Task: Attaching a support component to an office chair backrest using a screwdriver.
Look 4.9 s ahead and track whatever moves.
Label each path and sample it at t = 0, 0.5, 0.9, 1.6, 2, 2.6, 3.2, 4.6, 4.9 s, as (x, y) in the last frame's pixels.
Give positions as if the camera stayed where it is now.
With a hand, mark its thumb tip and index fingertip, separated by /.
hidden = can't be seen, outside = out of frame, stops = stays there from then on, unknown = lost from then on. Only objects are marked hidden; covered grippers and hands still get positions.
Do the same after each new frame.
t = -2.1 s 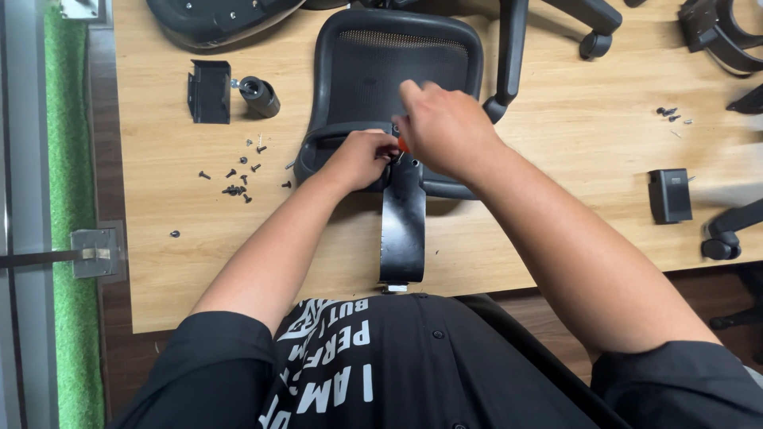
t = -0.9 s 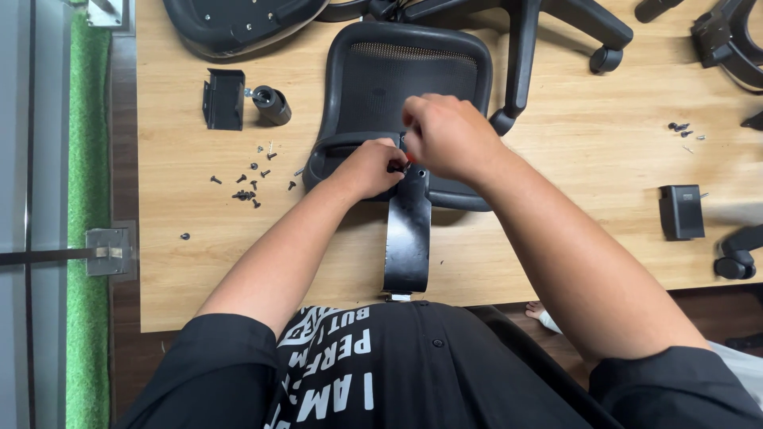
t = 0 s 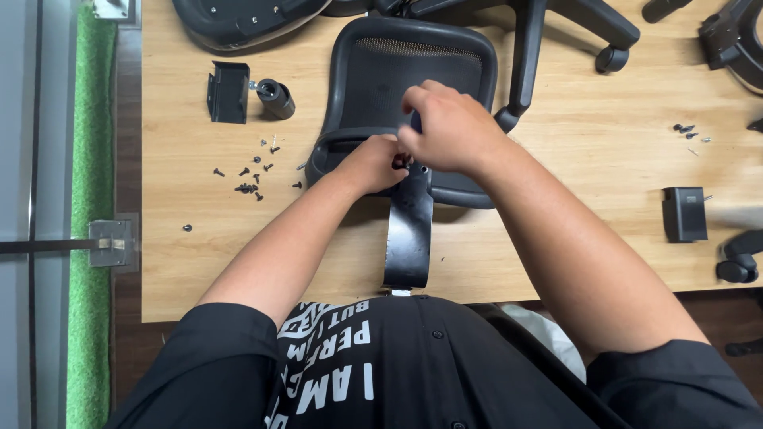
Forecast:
orange and blue screwdriver: (411, 143) (409, 143) (409, 148) (410, 144) (407, 149) (407, 152) (406, 150) (495, 158) (485, 150)
black metal support bracket: (409, 220) (409, 220) (409, 220) (409, 220) (409, 220) (409, 220) (409, 220) (423, 225) (425, 215)
black mesh chair backrest: (404, 108) (404, 108) (404, 108) (404, 108) (404, 108) (404, 108) (404, 108) (404, 108) (424, 119)
left hand: (404, 172)/(402, 163) (404, 174)/(401, 165) (403, 175)/(400, 167) (404, 176)/(402, 169) (405, 175)/(400, 169) (406, 176)/(401, 171) (406, 172)/(398, 167) (415, 231)/(409, 234) (412, 216)/(415, 214)
right hand: (404, 130)/(408, 110) (409, 135)/(412, 109) (403, 129)/(412, 107) (408, 141)/(409, 113) (404, 129)/(409, 116) (407, 135)/(411, 112) (407, 131)/(408, 124) (506, 168)/(509, 165) (487, 158)/(490, 153)

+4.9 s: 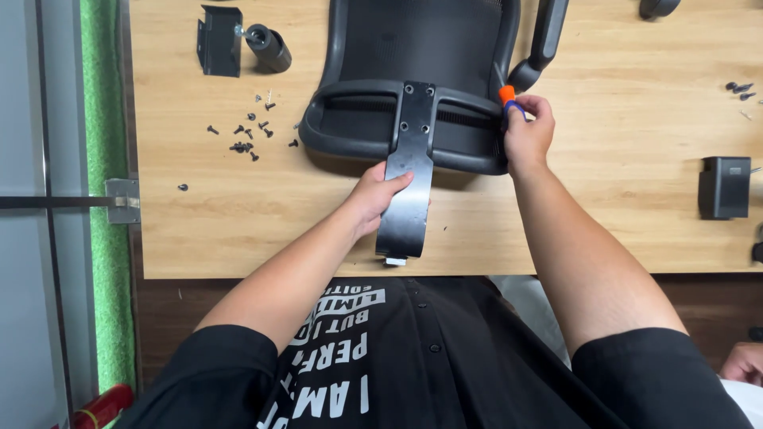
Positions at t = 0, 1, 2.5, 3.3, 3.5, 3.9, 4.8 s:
orange and blue screwdriver: (508, 95) (504, 68) (491, 88) (492, 79) (495, 71) (494, 70) (528, 107)
black metal support bracket: (407, 181) (408, 160) outside outside outside outside outside
black mesh chair backrest: (412, 66) (419, 42) (416, 41) (416, 24) (414, 21) (415, 20) (420, 23)
left hand: (412, 174)/(417, 171) (429, 163)/(382, 133) outside outside outside outside outside
right hand: (509, 105)/(514, 100) (455, 96)/(477, 86) (456, 124)/(472, 105) (455, 119)/(470, 100) (458, 113)/(474, 95) (461, 112)/(478, 92) (526, 131)/(539, 106)

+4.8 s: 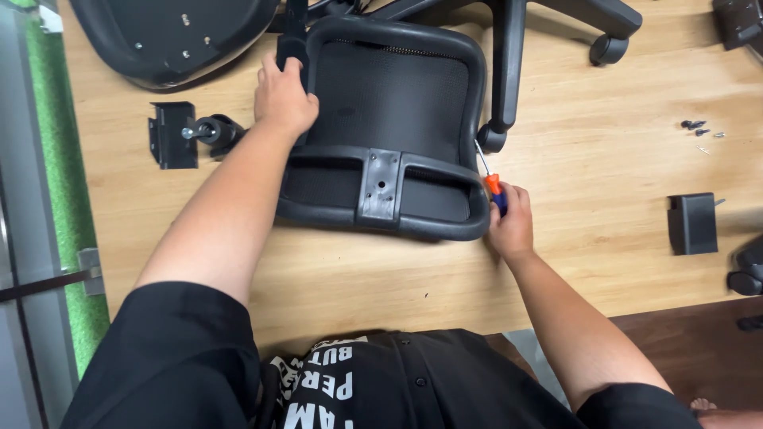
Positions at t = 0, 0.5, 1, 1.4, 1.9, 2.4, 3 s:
orange and blue screwdriver: (492, 185) (487, 178) (474, 163) stops
black metal support bracket: (286, 93) (203, 149) stops
black mesh chair backrest: (385, 127) (375, 117) (354, 93) (356, 83) (360, 71) stops
left hand: (308, 101)/(296, 66) (323, 140)/(306, 117) (348, 151)/(327, 107) (351, 145)/(329, 100) (350, 140)/(325, 94) unknown
right hand: (494, 203)/(502, 181) (491, 173)/(504, 159) (376, 148)/(398, 103) stops

